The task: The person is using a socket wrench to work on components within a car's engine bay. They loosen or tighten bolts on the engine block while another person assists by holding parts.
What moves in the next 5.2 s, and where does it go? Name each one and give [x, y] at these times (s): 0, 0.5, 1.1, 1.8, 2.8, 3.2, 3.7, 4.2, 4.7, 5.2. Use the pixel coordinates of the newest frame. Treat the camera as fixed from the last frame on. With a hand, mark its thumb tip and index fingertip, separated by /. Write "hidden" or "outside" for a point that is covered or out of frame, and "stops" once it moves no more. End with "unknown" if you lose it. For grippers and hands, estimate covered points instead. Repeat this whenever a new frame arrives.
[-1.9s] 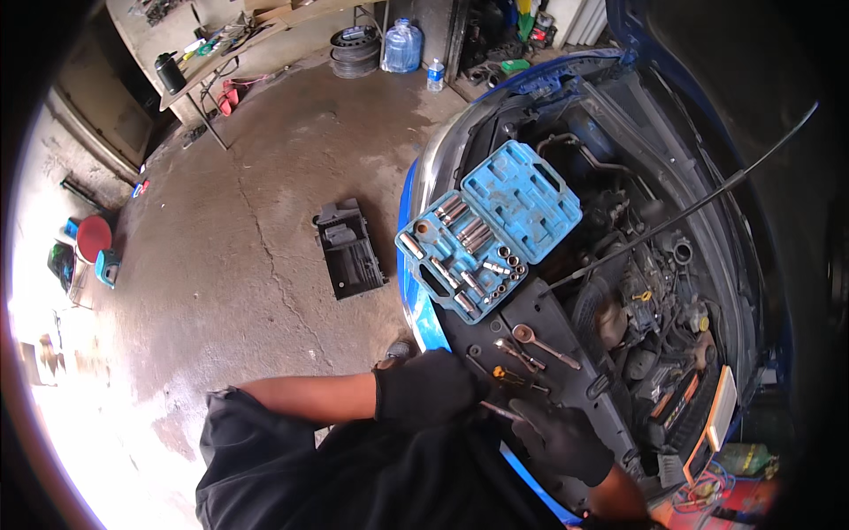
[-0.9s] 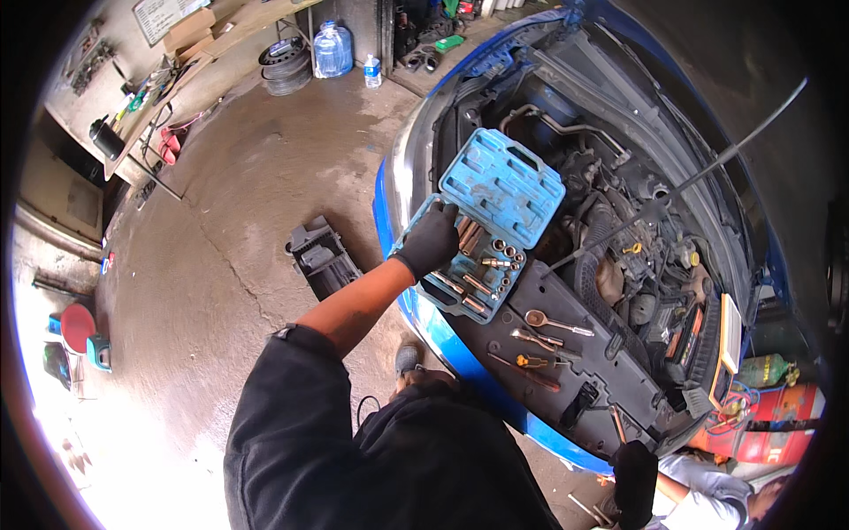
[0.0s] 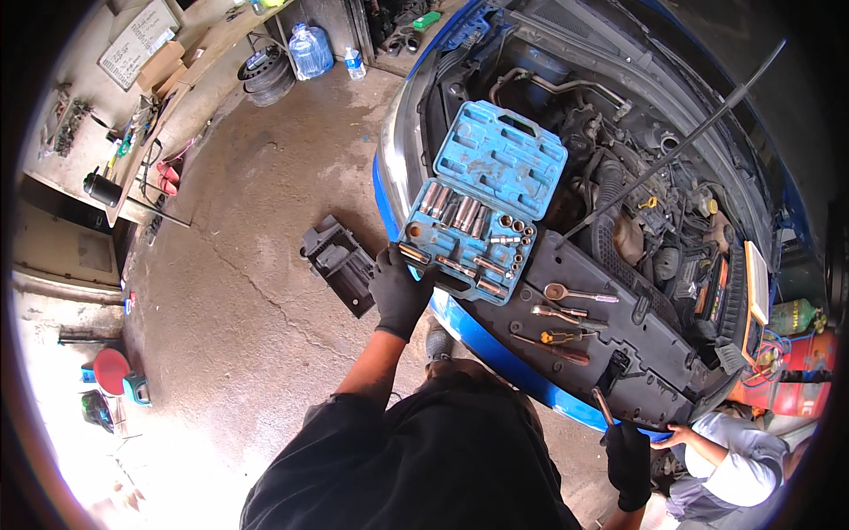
metal socket extension bar: [605, 409] [593, 407] [595, 398] [528, 361] [524, 391] [663, 337] [699, 198] hidden hidden hidden
deep chrome socket: [414, 253] [414, 252] [440, 280] [483, 327] [494, 379] [645, 322] hidden hidden hidden hidden
left hand: [436, 267]/[396, 246] [428, 259]/[400, 251] [404, 278]/[420, 246] [500, 348]/[493, 343] [494, 393]/[489, 379] [628, 337]/[632, 313] [594, 254]/[582, 258] stops
right hand: [608, 445]/[609, 434] [598, 430]/[598, 438] [600, 418]/[598, 428] [545, 390]/[547, 372] [542, 407]/[547, 384] [686, 346]/[682, 335] [694, 188]/[696, 191] [652, 181]/[656, 185] [650, 184]/[650, 185] [648, 186]/[651, 173]

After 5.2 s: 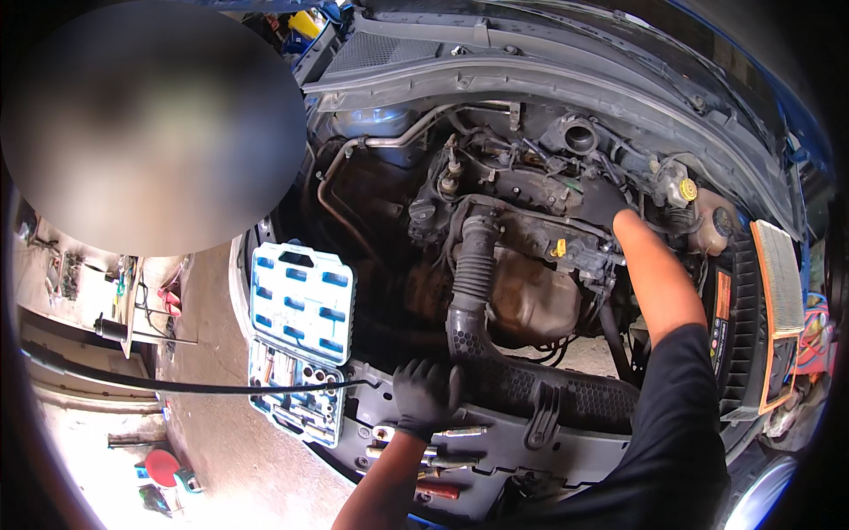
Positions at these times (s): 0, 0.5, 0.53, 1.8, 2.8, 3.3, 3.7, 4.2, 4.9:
chrome ratchet wrench: [438, 432] [438, 432] [438, 432] [438, 432] [583, 390] [622, 247] [619, 216] [612, 220] hidden
left hand: [454, 370]/[441, 380] [463, 359]/[453, 359] [465, 358]/[454, 358] [310, 470]/[314, 473] [448, 376]/[439, 364] [451, 369]/[443, 367] [453, 368]/[441, 372] [458, 367]/[451, 365] [458, 366]/[444, 374]
right hand: [579, 204]/[583, 182] [580, 423]/[601, 390] [571, 436]/[592, 405] [419, 437]/[423, 429] [622, 332]/[583, 346] [613, 197]/[609, 217] [607, 182]/[599, 190] [604, 182]/[606, 198] [610, 253]/[617, 257]

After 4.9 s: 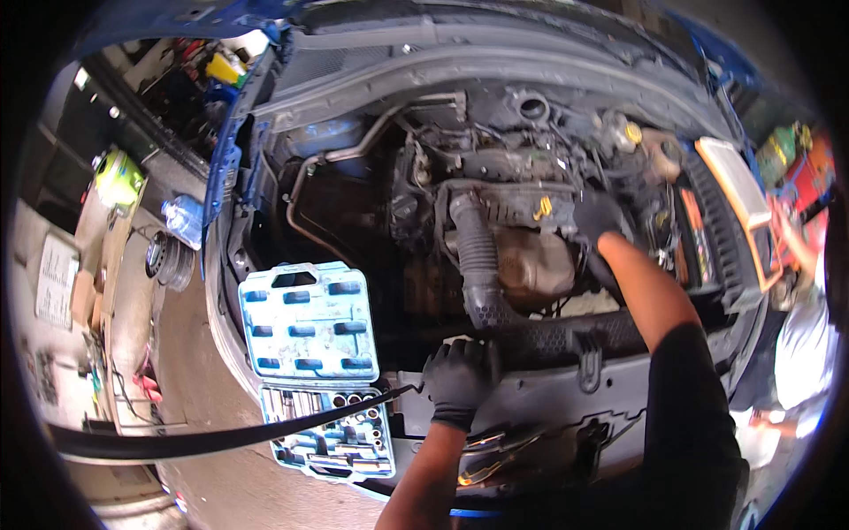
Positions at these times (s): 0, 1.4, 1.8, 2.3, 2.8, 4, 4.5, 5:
left hand: [488, 343]/[477, 357] [482, 331]/[460, 348] [480, 332]/[463, 346] [483, 338]/[472, 346] [488, 343]/[473, 355] [473, 350]/[465, 358] [477, 356]/[472, 350] [475, 199]/[464, 201]
right hand: [577, 203]/[583, 206] [710, 404]/[721, 320] [728, 379]/[734, 311] [566, 189]/[579, 177] [574, 187]/[577, 193] [578, 184]/[580, 181] [594, 177]/[593, 178] [589, 182]/[589, 174]

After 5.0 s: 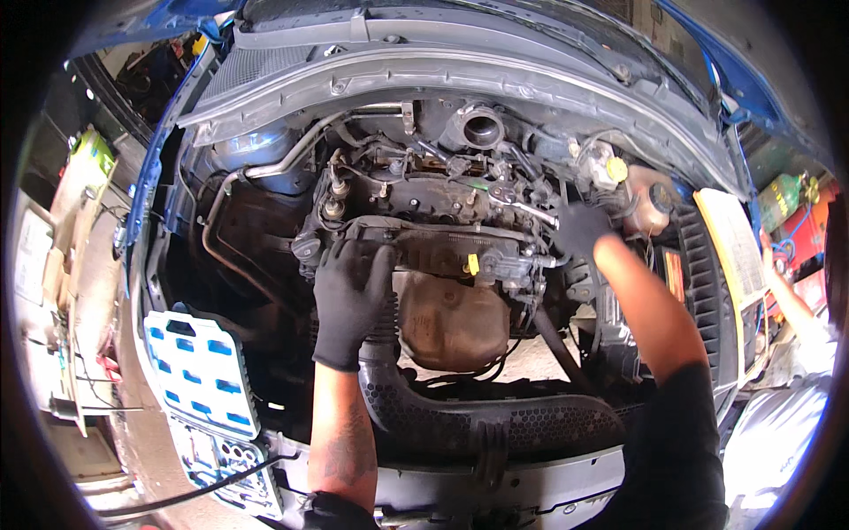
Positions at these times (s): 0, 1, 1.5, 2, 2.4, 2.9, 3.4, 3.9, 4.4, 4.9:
chrome ratchet wrench: [535, 211] [514, 233] [558, 195] [485, 250] [518, 243] [487, 267] [487, 267] [487, 267] [526, 246] [526, 244]
left hand: [380, 257]/[368, 256] [414, 276]/[391, 249] [423, 277]/[402, 246] [422, 276]/[400, 250] [418, 276]/[395, 252] [410, 269]/[398, 243] [419, 271]/[407, 239] [401, 273]/[385, 240] [421, 275]/[396, 251] [428, 269]/[402, 244]
right hand: [556, 230]/[559, 217] [522, 282]/[531, 268] [585, 192]/[588, 193] [469, 251]/[471, 264] [515, 259]/[545, 245] [551, 191]/[571, 153] [582, 234]/[599, 173] [564, 215]/[607, 140] [516, 219]/[520, 186] [522, 265]/[534, 229]

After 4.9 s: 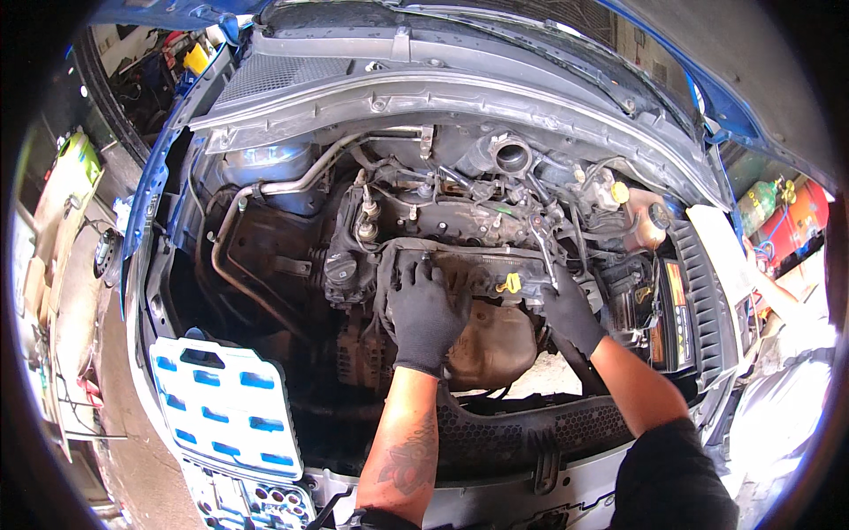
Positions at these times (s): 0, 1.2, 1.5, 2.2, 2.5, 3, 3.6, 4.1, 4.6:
chrome ratchet wrench: [549, 260] [559, 231] [552, 229] [560, 211] [531, 261] [557, 259] [592, 184] [542, 209] [519, 243]
right hand: [541, 280]/[550, 247] [584, 245]/[580, 241] [576, 256]/[579, 247] [572, 212]/[577, 213] [536, 310]/[558, 303] [555, 262]/[563, 262] [535, 173]/[554, 157] [488, 208]/[510, 198] [504, 233]/[497, 224]

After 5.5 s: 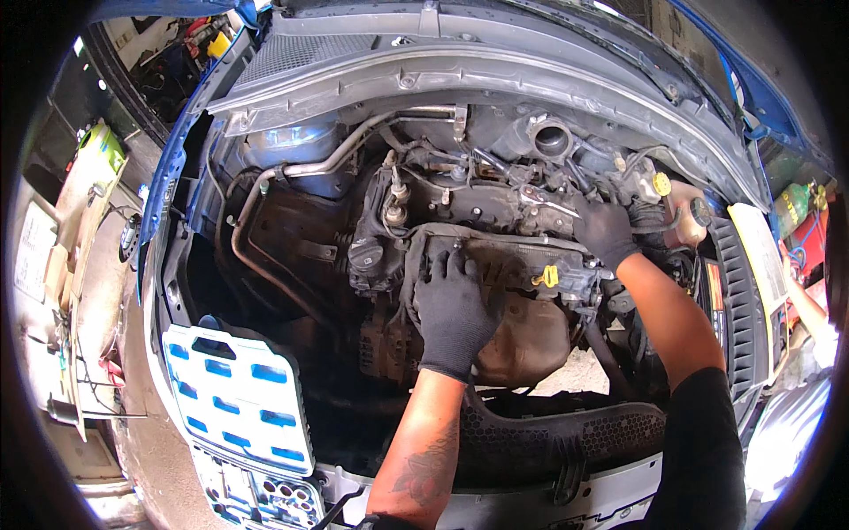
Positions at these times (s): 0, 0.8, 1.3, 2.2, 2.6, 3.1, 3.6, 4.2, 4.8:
chrome ratchet wrench: [564, 209] [545, 229] [558, 206] [562, 215] [560, 205] [564, 222] [564, 226] [564, 184] [573, 186]
right hand: [579, 218]/[581, 208] [561, 264]/[552, 220] [570, 211]/[570, 188] [593, 228]/[588, 217] [587, 207]/[589, 207] [600, 240]/[600, 235] [591, 246]/[598, 241] [585, 175]/[587, 177] [612, 174]/[614, 175]

